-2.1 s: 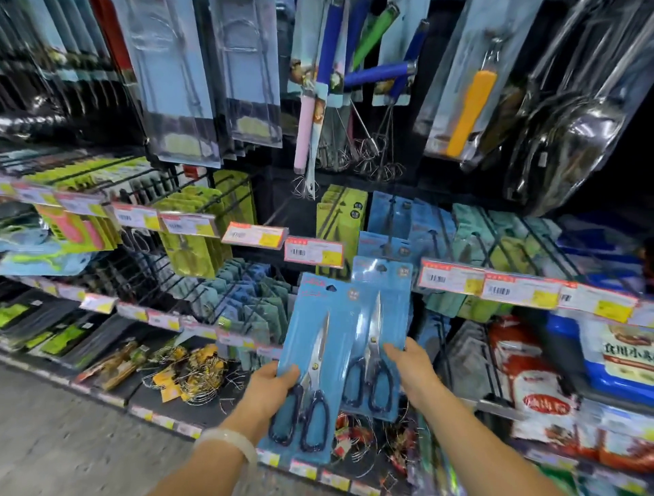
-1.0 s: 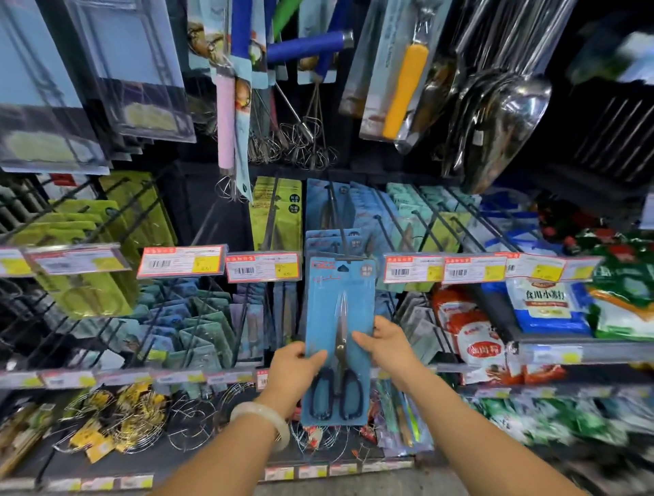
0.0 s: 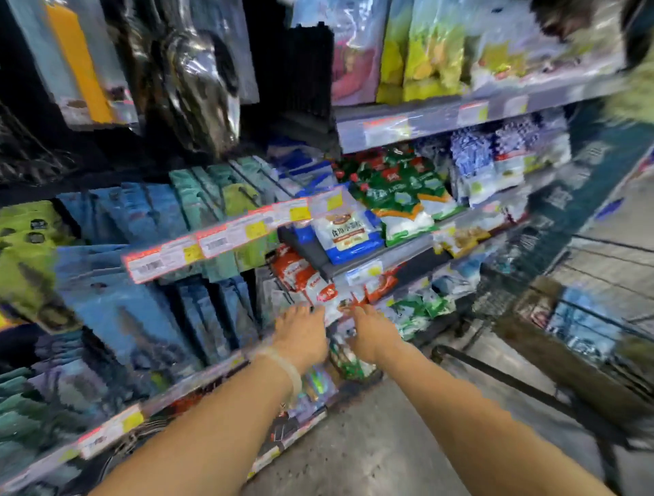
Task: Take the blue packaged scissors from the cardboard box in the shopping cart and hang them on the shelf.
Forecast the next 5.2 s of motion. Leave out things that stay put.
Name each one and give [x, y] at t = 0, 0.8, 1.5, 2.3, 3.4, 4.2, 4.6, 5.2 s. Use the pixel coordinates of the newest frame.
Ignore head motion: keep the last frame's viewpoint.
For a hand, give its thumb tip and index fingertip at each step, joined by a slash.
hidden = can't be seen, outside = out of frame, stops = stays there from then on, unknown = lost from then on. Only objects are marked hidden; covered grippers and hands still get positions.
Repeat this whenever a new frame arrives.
blue packaged scissors: [591, 327] [591, 327] [591, 327] [601, 335] [574, 297] [519, 239] [417, 307] [222, 488]
blue packaged scissors: hidden hidden [573, 325] [573, 325] [592, 331] [543, 245] [446, 289] [252, 393]
left hand: [321, 334]/[317, 304] [611, 325]/[609, 304] [605, 288]/[604, 280] [589, 325]/[576, 321] [569, 297]/[569, 296] [514, 237]/[510, 240] [413, 304]/[404, 310] outside
right hand: [346, 335]/[353, 312] [631, 342]/[641, 330] [639, 308]/[653, 311] [601, 334]/[613, 342] [601, 331]/[604, 332] [550, 241]/[545, 238] [452, 284]/[452, 280] [253, 381]/[252, 380]

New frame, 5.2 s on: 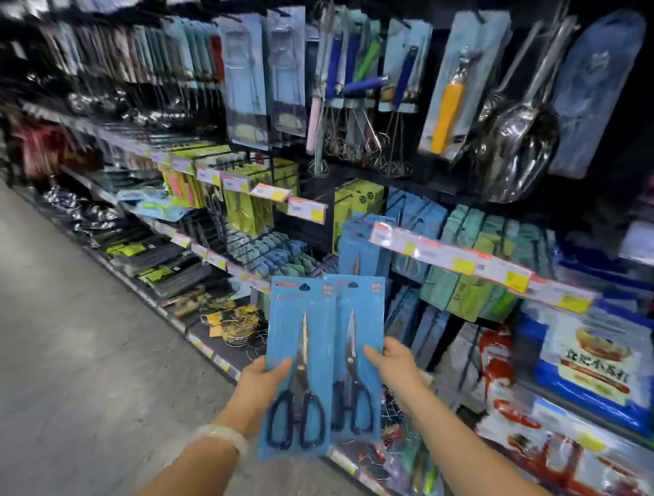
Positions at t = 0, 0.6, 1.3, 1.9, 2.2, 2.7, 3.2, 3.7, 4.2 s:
blue packaged scissors: [300, 366] [295, 305] [313, 289] [339, 284] [342, 280] [358, 264] stops
blue packaged scissors: [358, 356] [349, 289] [368, 269] [365, 231] [365, 231] hidden hidden hidden hidden
left hand: [293, 361]/[294, 362] [287, 301]/[290, 302] [305, 283]/[309, 284] [330, 284]/[335, 284] [336, 279]/[337, 281] [344, 284]/[333, 283] [471, 393]/[477, 370] outside unknown
right hand: [364, 348]/[364, 347] [358, 286]/[359, 290] [365, 268]/[375, 283] [352, 278]/[351, 276] [356, 275]/[354, 272] [361, 282]/[382, 282] [490, 435]/[517, 424] outside unknown

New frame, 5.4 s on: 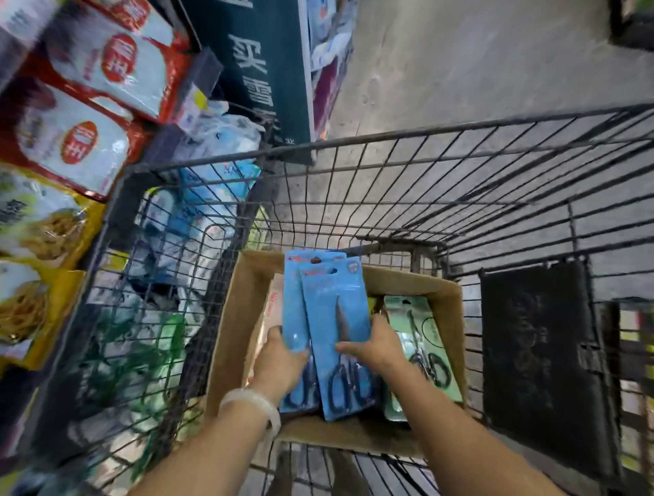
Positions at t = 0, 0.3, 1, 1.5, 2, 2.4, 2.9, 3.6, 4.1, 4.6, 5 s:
blue packaged scissors: [340, 335] [361, 325] [149, 409] hidden hidden hidden hidden hidden hidden hidden hidden
blue packaged scissors: [297, 322] [307, 331] [73, 387] hidden hidden hidden hidden hidden hidden hidden hidden
left hand: [311, 349]/[291, 333] [302, 340]/[301, 334] [44, 449]/[76, 417] unknown
right hand: [332, 347]/[356, 327] [374, 332]/[371, 319] [210, 364]/[202, 346] unknown

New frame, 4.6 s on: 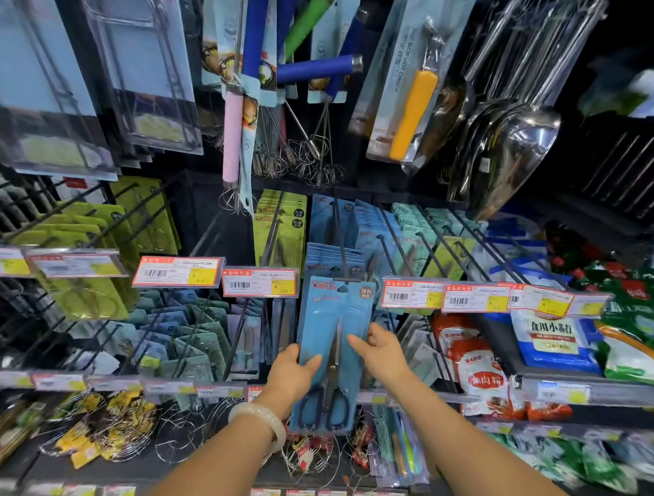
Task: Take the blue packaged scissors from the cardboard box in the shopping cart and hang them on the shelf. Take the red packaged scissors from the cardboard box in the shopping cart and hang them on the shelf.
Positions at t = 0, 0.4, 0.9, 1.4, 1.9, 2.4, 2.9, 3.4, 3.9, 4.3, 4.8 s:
blue packaged scissors: [333, 355] [327, 341] [328, 342] [327, 337] [329, 326] stops
left hand: [316, 353]/[312, 354] [312, 346]/[309, 343] [313, 346]/[313, 341] [314, 330]/[310, 335] [351, 386]/[338, 358] [604, 462]/[594, 423] outside outside outside outside outside
right hand: [350, 337]/[349, 332] [340, 327]/[345, 322] [340, 330]/[344, 328] [343, 314]/[345, 321] [368, 359]/[385, 343] [624, 482]/[627, 449] outside outside outside outside outside

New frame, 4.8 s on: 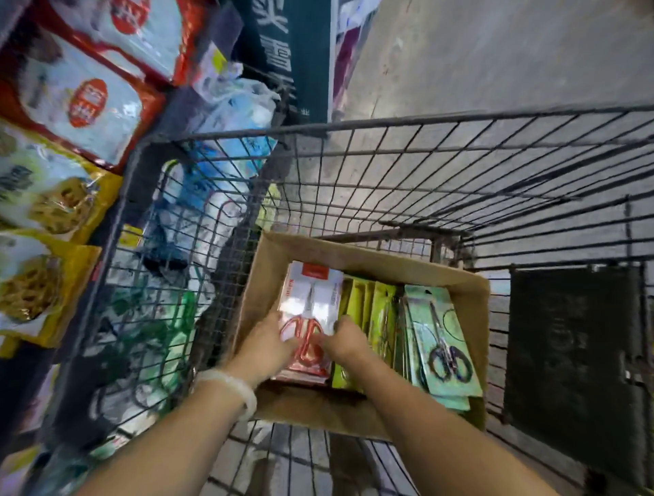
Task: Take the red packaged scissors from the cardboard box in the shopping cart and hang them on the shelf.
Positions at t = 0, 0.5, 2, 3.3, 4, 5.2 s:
red packaged scissors: [308, 319] [295, 312] outside hidden hidden hidden
red packaged scissors: hidden [333, 296] outside hidden hidden hidden
left hand: [297, 337]/[287, 314] [294, 331]/[280, 318] outside unknown
right hand: [313, 333]/[332, 325] [305, 336]/[313, 337] outside unknown

